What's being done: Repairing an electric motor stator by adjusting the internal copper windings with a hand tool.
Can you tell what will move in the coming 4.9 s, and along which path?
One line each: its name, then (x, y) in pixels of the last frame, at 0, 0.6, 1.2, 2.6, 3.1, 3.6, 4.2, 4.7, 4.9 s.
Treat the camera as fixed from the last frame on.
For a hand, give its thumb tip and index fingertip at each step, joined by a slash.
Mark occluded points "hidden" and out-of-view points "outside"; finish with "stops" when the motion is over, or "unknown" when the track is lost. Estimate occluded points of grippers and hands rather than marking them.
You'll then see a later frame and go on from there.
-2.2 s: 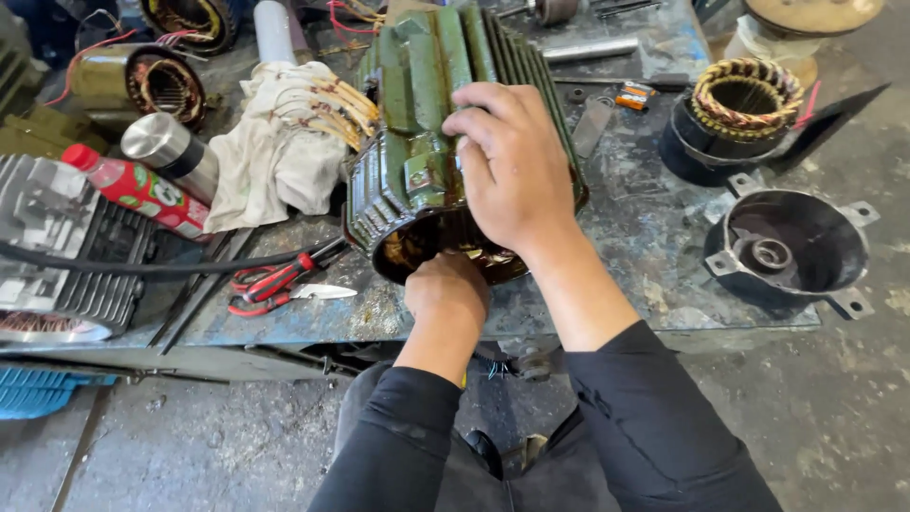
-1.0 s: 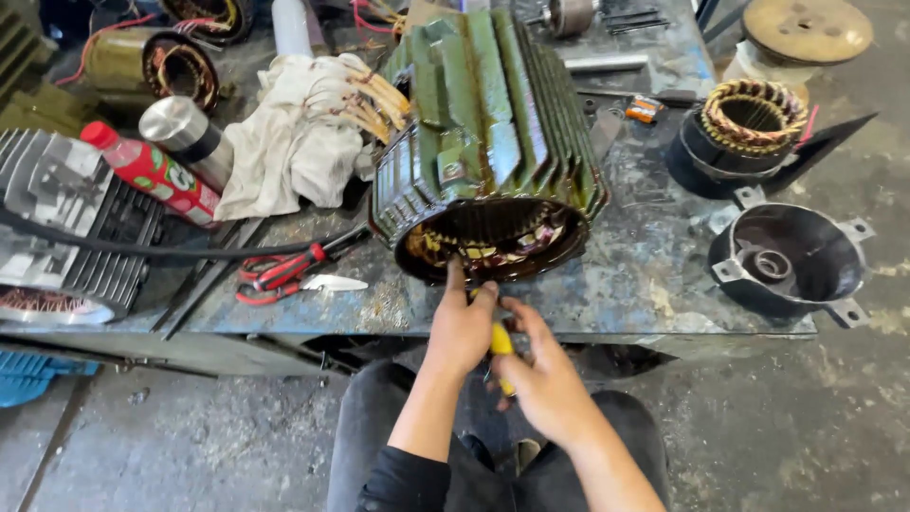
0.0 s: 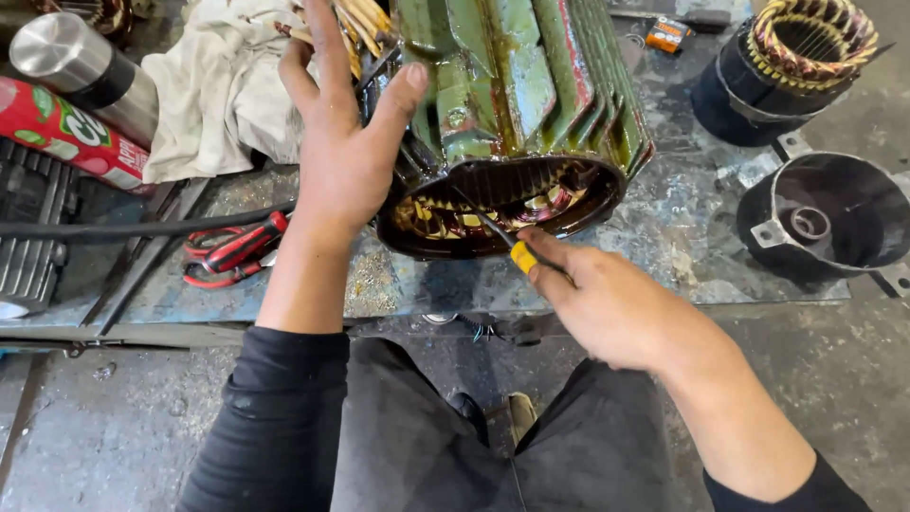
yellow and grey handled scraper tool: (523, 256) (508, 236) (503, 229) hidden hidden hidden (487, 189) (487, 189) (494, 213)
left hand: (413, 76)/outside (404, 83)/outside (403, 79)/outside (392, 79)/outside (390, 88)/outside (396, 79)/outside (402, 83)/outside (408, 80)/outside (410, 84)/outside
right hand: (536, 265)/(520, 230) (507, 250)/(505, 213) (509, 245)/(503, 206) (487, 189)/(491, 199) (482, 188)/(513, 213) (479, 195)/(489, 181) (488, 199)/(495, 177) (485, 195)/(519, 171) (497, 227)/(502, 193)

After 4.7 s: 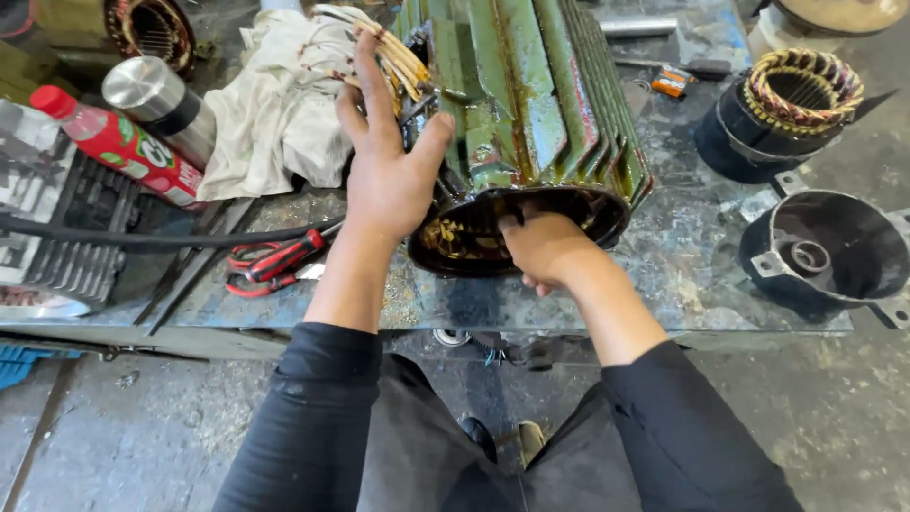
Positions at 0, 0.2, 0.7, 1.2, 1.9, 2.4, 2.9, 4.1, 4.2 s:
yellow and grey handled scraper tool: (503, 216) (510, 237) (511, 223) (519, 255) (519, 267) (509, 234) (510, 243) hidden hidden
right hand: (502, 221)/(532, 202) (512, 250)/(517, 220) (507, 229)/(520, 206) (514, 271)/(517, 231) (524, 286)/(520, 243) (502, 244)/(512, 220) (512, 259)/(512, 227) (492, 224)/(509, 230) (503, 232)/(502, 260)

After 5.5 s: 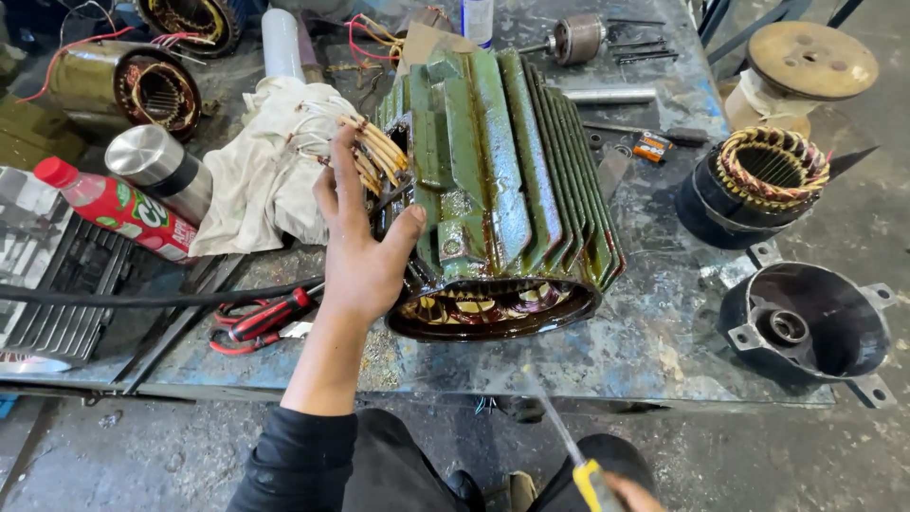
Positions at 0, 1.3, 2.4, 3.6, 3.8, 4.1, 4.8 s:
yellow and grey handled scraper tool: hidden (568, 374) (569, 363) (533, 352) stops

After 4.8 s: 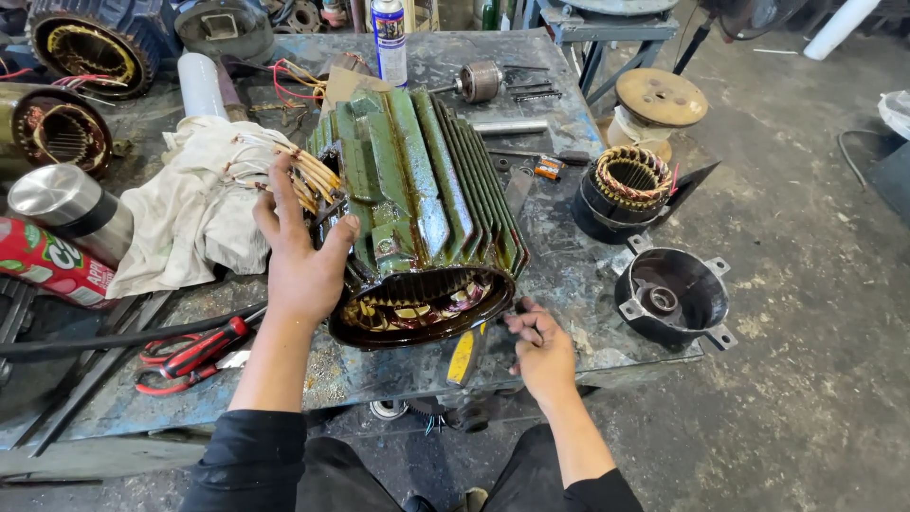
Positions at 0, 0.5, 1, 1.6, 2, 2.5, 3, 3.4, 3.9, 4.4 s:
yellow and grey handled scraper tool: (468, 346) (468, 346) (467, 345) (528, 389) (528, 373) (524, 424) (468, 387) (433, 351) (450, 366) hidden
right hand: (523, 346)/(512, 333) (529, 364)/(526, 355) (443, 363)/(487, 319) (517, 403)/(533, 352) (523, 366)/(534, 335) (523, 409)/(511, 382) (461, 388)/(461, 332) (414, 351)/(408, 308) (424, 356)/(411, 319) (443, 371)/(416, 323)

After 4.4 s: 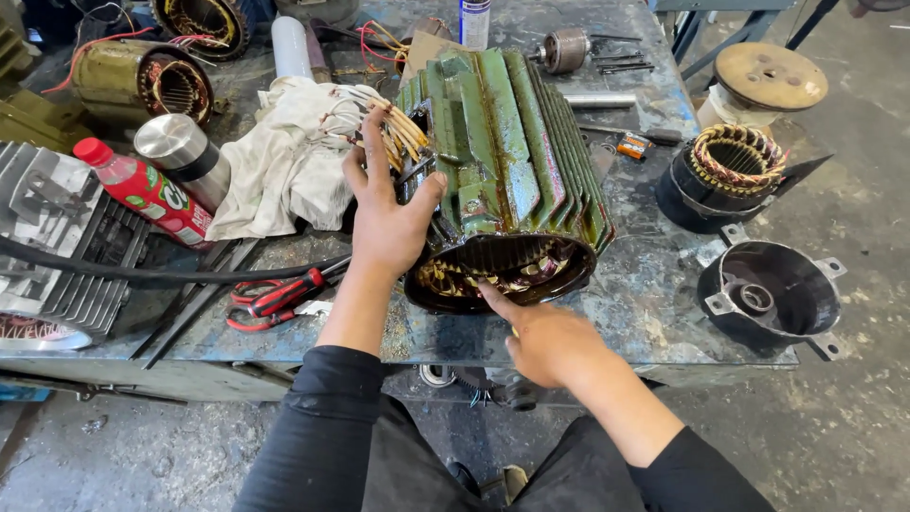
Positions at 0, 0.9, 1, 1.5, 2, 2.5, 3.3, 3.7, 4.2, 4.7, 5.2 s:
yellow and grey handled scraper tool: hidden hidden hidden hidden hidden hidden (510, 320) (492, 285) (521, 339) (530, 353) (524, 339)
left hand: (441, 178)/(375, 106) (440, 178)/(381, 109) (440, 179)/(380, 110) (445, 176)/(377, 108) (441, 180)/(374, 110) (443, 178)/(377, 112) (434, 184)/(390, 130) (437, 184)/(395, 132) (438, 179)/(367, 116) stops
right hand: (512, 340)/(487, 290) (508, 334)/(482, 281) (515, 337)/(482, 281) (493, 321)/(475, 267) (498, 339)/(475, 282) (497, 329)/(473, 271) (496, 290)/(486, 294) (474, 265)/(481, 269) (491, 317)/(477, 275) (496, 323)/(468, 269) (489, 324)/(466, 267)

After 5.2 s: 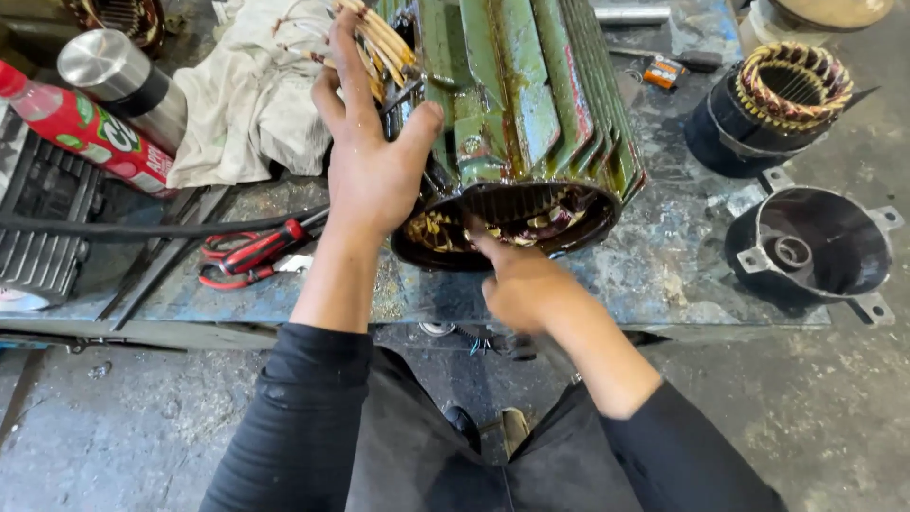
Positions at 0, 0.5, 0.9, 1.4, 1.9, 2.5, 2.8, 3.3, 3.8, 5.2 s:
yellow and grey handled scraper tool: (529, 302) (523, 287) (522, 313) (533, 307) (523, 288) (532, 292) (524, 288) (513, 283) (520, 292) (524, 304)
left hand: (427, 122)/(342, 23) (429, 120)/(340, 22) (430, 121)/(345, 22) (436, 123)/(345, 28) (429, 122)/(346, 35) (426, 124)/(340, 35) (419, 119)/(336, 35) (408, 125)/(337, 37) (412, 129)/(336, 41) (426, 119)/(352, 45)
right hand: (491, 288)/(465, 221) (488, 270)/(474, 225) (493, 296)/(466, 233) (498, 295)/(471, 233) (492, 252)/(482, 223) (497, 257)/(483, 224) (509, 268)/(477, 221) (485, 244)/(482, 256) (492, 251)/(485, 236) (489, 270)/(474, 229)

